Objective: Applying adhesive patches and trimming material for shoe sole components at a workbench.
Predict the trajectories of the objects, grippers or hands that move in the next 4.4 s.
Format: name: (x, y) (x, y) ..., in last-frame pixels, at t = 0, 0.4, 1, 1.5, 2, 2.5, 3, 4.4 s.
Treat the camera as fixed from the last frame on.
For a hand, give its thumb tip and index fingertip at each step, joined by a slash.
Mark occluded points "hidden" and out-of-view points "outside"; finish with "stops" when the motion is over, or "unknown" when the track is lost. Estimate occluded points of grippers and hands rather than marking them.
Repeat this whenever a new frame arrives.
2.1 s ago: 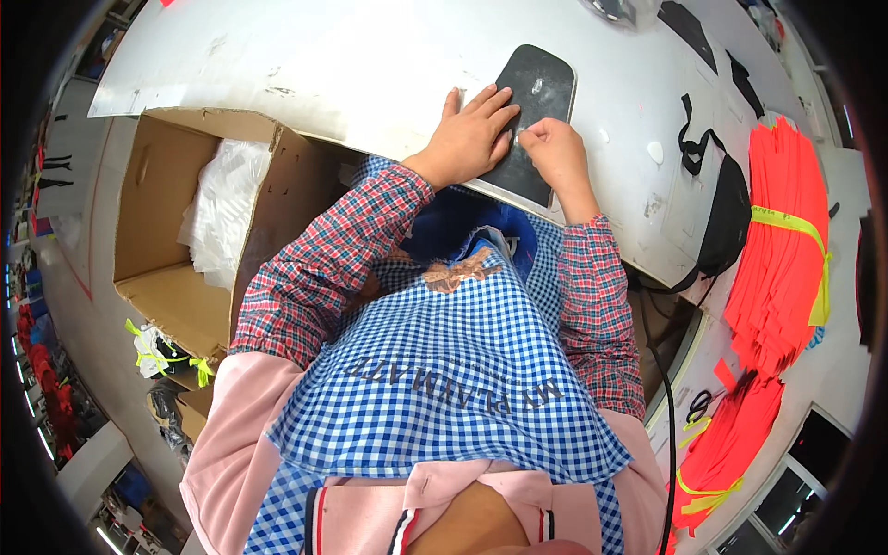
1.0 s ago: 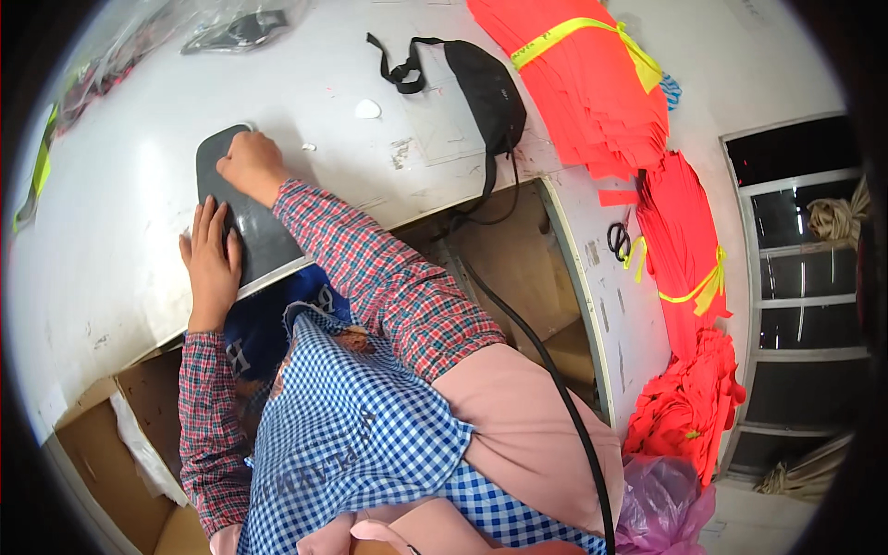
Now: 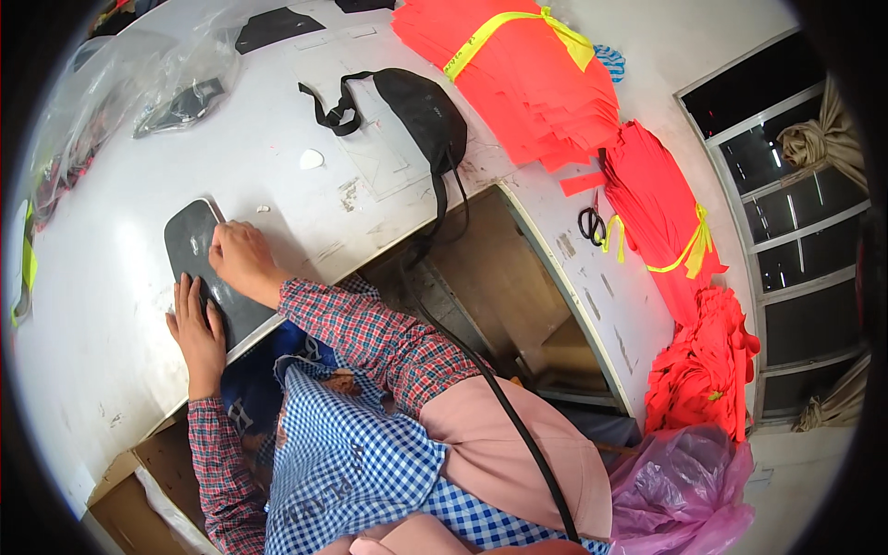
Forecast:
black template with holes: (209, 272) (200, 266) (211, 252) (234, 236) (211, 305) (230, 270) (226, 276) (224, 259)
small white chalk piece: hidden (211, 227) (229, 255) (268, 222) (252, 286) (266, 261) (265, 266) hidden
translucent plastic sheet: hidden hidden (171, 289) (171, 289) (188, 312) (177, 324) (157, 348) hidden
right hand: (215, 247)/(222, 246) (203, 259)/(209, 253) (230, 253)/(234, 252) (271, 221)/(263, 226) (256, 276)/(254, 287) (274, 259)/(263, 266) (269, 265)/(254, 270) (271, 256)/(265, 263)

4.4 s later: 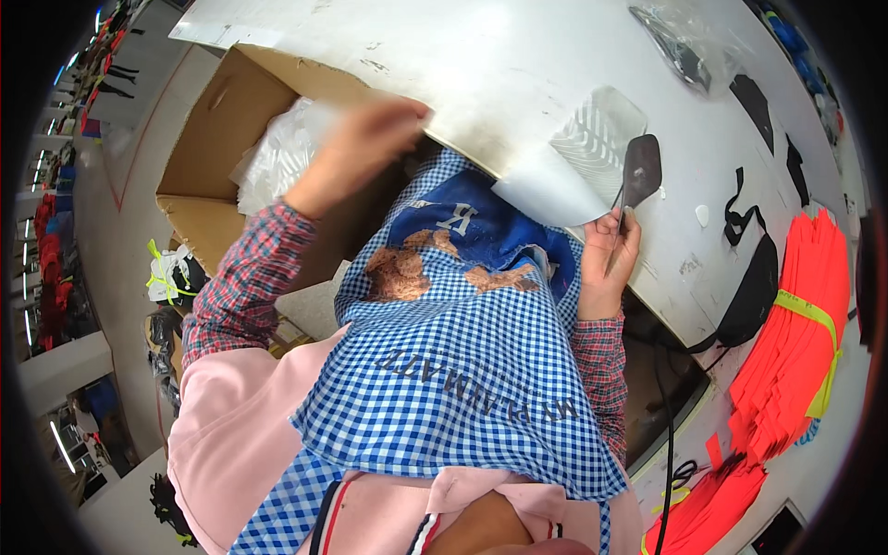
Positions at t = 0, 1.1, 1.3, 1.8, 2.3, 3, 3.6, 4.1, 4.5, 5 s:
black template with holes: (638, 178) (632, 186) (628, 192) (611, 186) (595, 165) (596, 160) stops
small white chalk piece: hidden (623, 211) (622, 210) (619, 208) (609, 178) (607, 173) (618, 178) (618, 179) (617, 182) (605, 183)
translucent plastic sheet: (562, 180) (588, 146) (588, 164) (590, 145) stops
left hand: (416, 130)/(424, 119) (542, 138)/(552, 121) (545, 176)/(558, 151) (548, 179)/(557, 145) (522, 159)/(560, 129) (542, 205)/(563, 167) (543, 207)/(558, 165) (542, 206)/(555, 166) (539, 205)/(555, 166) (562, 171)/(571, 146)
right hand: (630, 211)/(622, 208) (626, 213)/(621, 209) (624, 211)/(619, 205) (627, 210)/(616, 203) (608, 177)/(607, 180) (609, 170)/(613, 175) (619, 181)/(622, 185) (619, 180)/(622, 186) (618, 182)/(620, 185) (605, 188)/(611, 189)

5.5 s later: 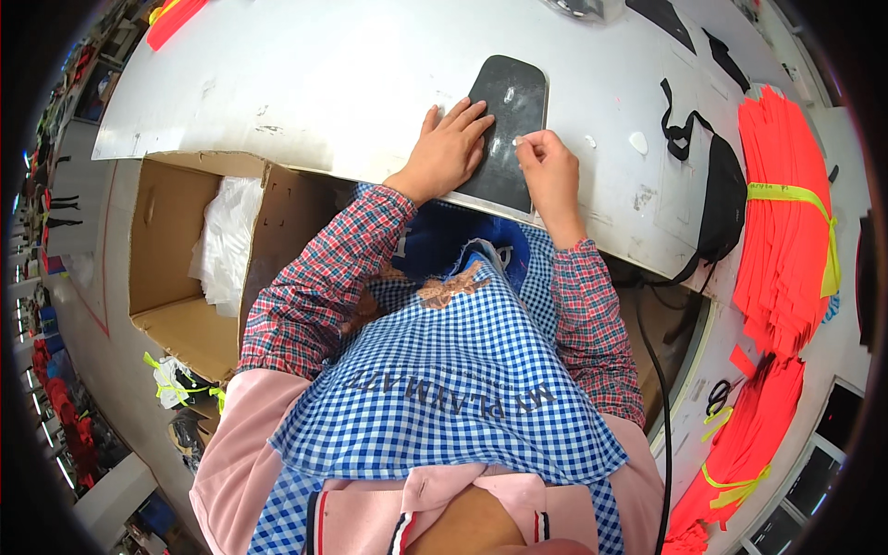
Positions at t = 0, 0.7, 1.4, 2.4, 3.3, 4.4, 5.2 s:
black template with holes: (505, 130) (505, 130) (505, 130) (505, 130) (564, 138) (539, 154) (537, 153)
small white chalk piece: (516, 140) (501, 141) (511, 97) (524, 125) (578, 149) (556, 174) (552, 175)
translucent plastic sheet: (494, 122) (494, 122) (494, 122) (494, 122) (494, 122) (498, 135) (173, 98)
right hand: (520, 140)/(523, 145) (499, 139)/(507, 143) (512, 87)/(524, 94) (526, 124)/(533, 127) (583, 152)/(576, 147) (567, 179)/(553, 171) (559, 178)/(546, 170)

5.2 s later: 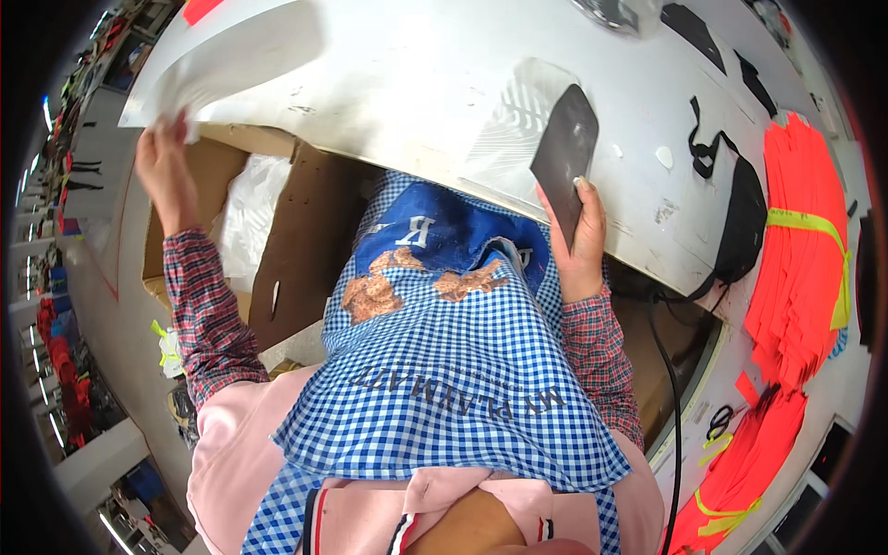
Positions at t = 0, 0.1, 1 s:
translucent plastic sheet: (208, 69) (166, 121) (261, 202)
left hand: (163, 120)/(172, 114) (127, 177)/(134, 171) (260, 221)/(254, 212)

